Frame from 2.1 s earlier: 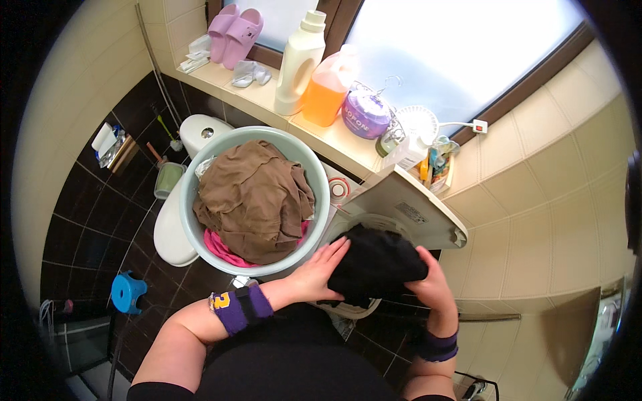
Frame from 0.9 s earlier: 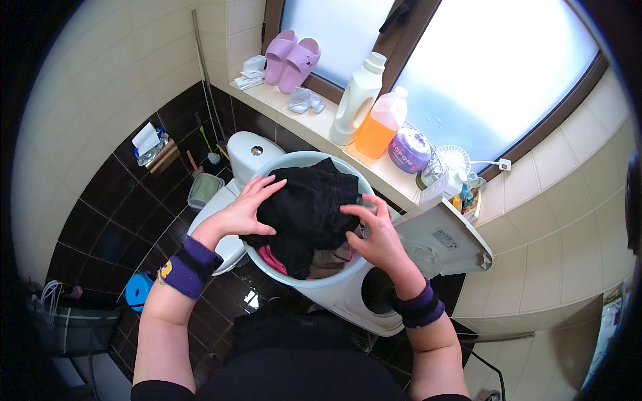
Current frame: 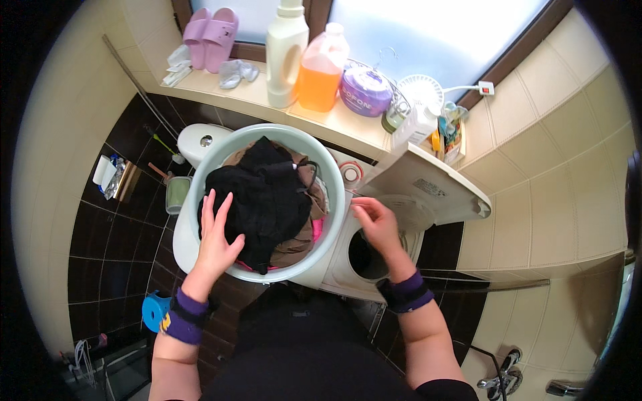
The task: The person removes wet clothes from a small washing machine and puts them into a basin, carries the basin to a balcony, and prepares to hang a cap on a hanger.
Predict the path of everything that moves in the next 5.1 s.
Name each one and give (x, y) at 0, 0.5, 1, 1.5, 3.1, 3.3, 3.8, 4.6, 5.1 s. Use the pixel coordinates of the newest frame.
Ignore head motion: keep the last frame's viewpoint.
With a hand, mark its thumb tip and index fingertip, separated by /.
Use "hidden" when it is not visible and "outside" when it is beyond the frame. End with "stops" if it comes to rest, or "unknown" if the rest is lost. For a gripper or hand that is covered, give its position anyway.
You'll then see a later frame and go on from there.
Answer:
black zippered garment: hidden hidden hidden hidden (284, 42) (265, 85) (262, 208) (261, 200) (261, 200)
left hand: (238, 237)/(231, 195) (347, 278)/(361, 263) (359, 274)/(360, 264) (357, 270)/(360, 262) unknown
right hand: (356, 211)/(353, 202) (351, 257)/(352, 251) stops

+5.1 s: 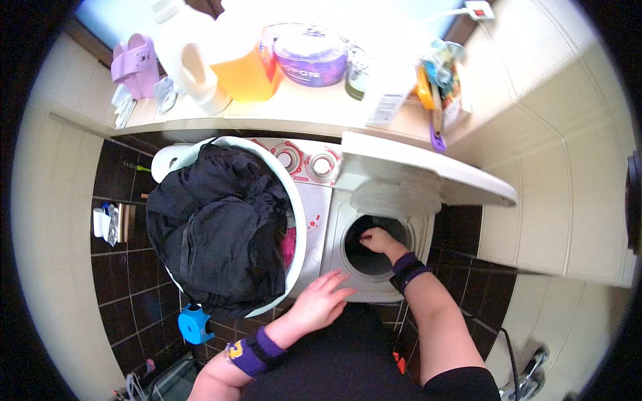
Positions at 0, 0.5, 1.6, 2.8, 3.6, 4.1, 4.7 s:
black baseball cap: hidden hidden hidden (257, 368) (172, 252) (189, 234) (191, 243)
left hand: (341, 304)/(353, 290) (355, 281)/(361, 267) (356, 293)/(360, 285) (252, 349)/(210, 306) (187, 293)/(188, 285) (197, 257)/(174, 232) (194, 279)/(170, 259)
right hand: (360, 242)/(362, 238) (354, 234)/(355, 228) (369, 235)/(372, 232) (361, 326)/(351, 299) (261, 266)/(236, 264) (231, 238)/(223, 199) (234, 249)/(223, 207)

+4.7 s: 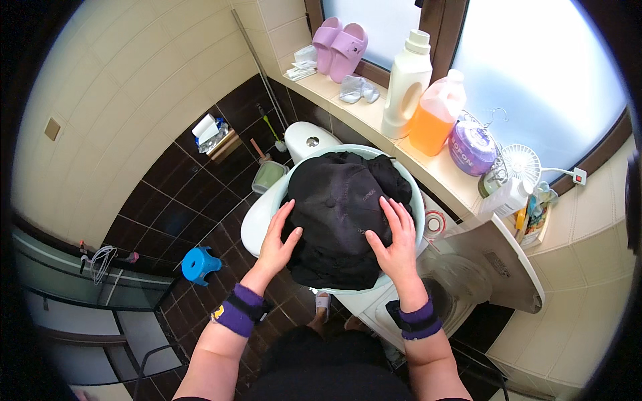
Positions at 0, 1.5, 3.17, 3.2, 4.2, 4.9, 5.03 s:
bunch of white hangers: (102, 263) (102, 263) (97, 265) (96, 264) (136, 235) (219, 208) (238, 184)
left hand: (300, 232)/(293, 203) (140, 302)/(138, 299) (97, 270)/(97, 268) (96, 270)/(96, 267) (141, 245)/(147, 241) (218, 219)/(217, 227) (236, 199)/(235, 204)
right hand: (368, 233)/(385, 201) (135, 270)/(132, 265) (101, 262)/(100, 258) (101, 262)/(100, 258) (143, 258)/(145, 247) (217, 273)/(224, 266) (244, 275)/(251, 270)

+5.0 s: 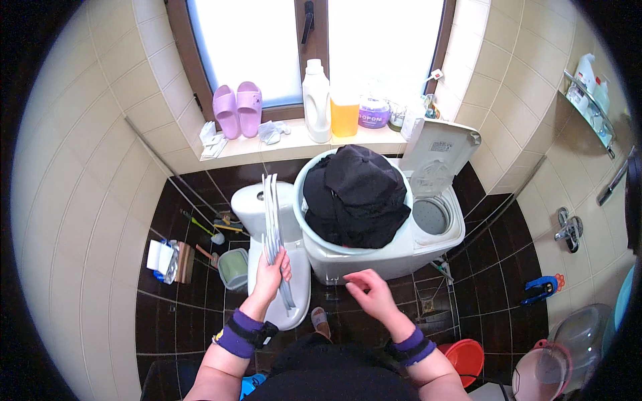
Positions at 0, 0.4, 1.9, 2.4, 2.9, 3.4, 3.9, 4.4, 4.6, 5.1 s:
pale blue plastic basin: (352, 203) (352, 203) (352, 203) (352, 203) (352, 203) (352, 203) (354, 201) (352, 204) (350, 209) (312, 267)
bunch of white hangers: (274, 236) (288, 159) (335, 146) (334, 149) (332, 153) (328, 164) (318, 176) (321, 170) (319, 175) (264, 269)
left hand: (282, 249)/(284, 255) (292, 183)/(288, 193) (327, 178)/(321, 180) (327, 180)/(321, 179) (325, 183)/(316, 177) (304, 181)/(311, 181) (305, 180)/(287, 181) (307, 180)/(291, 185) (301, 197)/(288, 198) (258, 297)/(248, 299)
right hand: (349, 287)/(348, 279) (391, 242)/(391, 236) (370, 178)/(367, 174) (362, 179)/(366, 174) (374, 182)/(367, 173) (399, 174)/(396, 169) (403, 200)/(408, 196) (395, 208)/(403, 204) (394, 211)/(398, 206) (349, 238)/(350, 229)

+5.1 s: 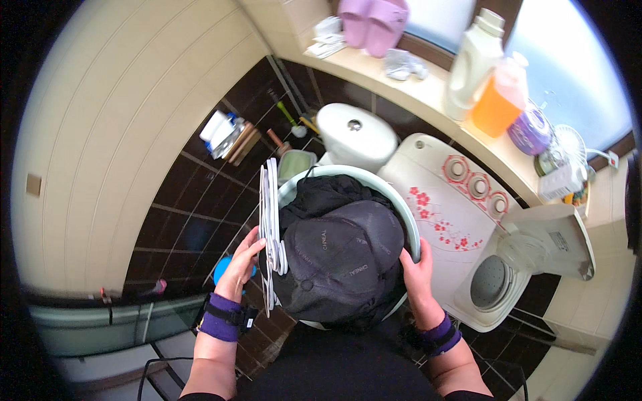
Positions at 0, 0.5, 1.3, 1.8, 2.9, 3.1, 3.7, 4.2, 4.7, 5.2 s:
pale blue plastic basin: (339, 248) (234, 306) (185, 328) (178, 339) (160, 356) (157, 359) (162, 366) (141, 350) (120, 325) (107, 297)
bunch of white hangers: (271, 236) (209, 318) (196, 358) (197, 369) (171, 375) (169, 380) (173, 384) (146, 365) (123, 338) (107, 304)
left hand: (264, 240)/(262, 227) (203, 322)/(205, 312) (193, 362)/(197, 357) (193, 372)/(199, 372) (168, 378)/(176, 378) (166, 382)/(172, 382) (170, 386)/(179, 388) (144, 366)/(149, 367) (121, 340)/(125, 340) (105, 306)/(109, 305)
right hand: (398, 250)/(410, 240) (275, 279)/(282, 266) (185, 300)/(181, 290) (172, 313)/(168, 305) (155, 332)/(153, 326) (151, 338)/(149, 333) (153, 348)/(152, 344) (133, 329)/(136, 326) (116, 307)/(119, 307) (107, 279)/(111, 277)

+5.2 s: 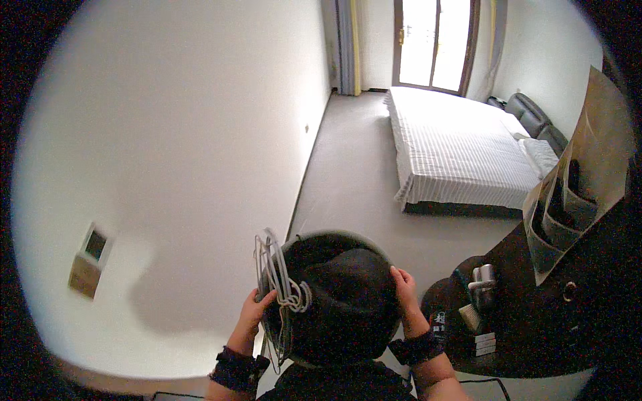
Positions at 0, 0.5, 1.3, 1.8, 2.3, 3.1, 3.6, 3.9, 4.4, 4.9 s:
pale blue plastic basin: (329, 299) (356, 204) (359, 109) (360, 82) (358, 69) (380, 57) (386, 60) (394, 60) (406, 56) (412, 57)
bunch of white hangers: (279, 293) (321, 192) (335, 101) (343, 73) (344, 64) (371, 52) (380, 49) (389, 51) (404, 48) (410, 50)
left hand: (273, 292)/(270, 290) (319, 183)/(311, 187) (334, 92)/(322, 101) (343, 68)/(331, 71) (344, 61)/(334, 64) (370, 49)/(364, 51) (379, 46)/(375, 48) (389, 48)/(386, 50) (404, 45)/(402, 46) (411, 48)/(407, 49)
right hand: (391, 269)/(390, 271) (414, 201)/(410, 208) (396, 112)/(395, 118) (390, 86)/(389, 93) (380, 70)/(381, 75) (395, 61)/(396, 67) (403, 75)/(403, 73) (408, 73)/(409, 70) (418, 67)/(418, 68) (421, 68)/(421, 68)

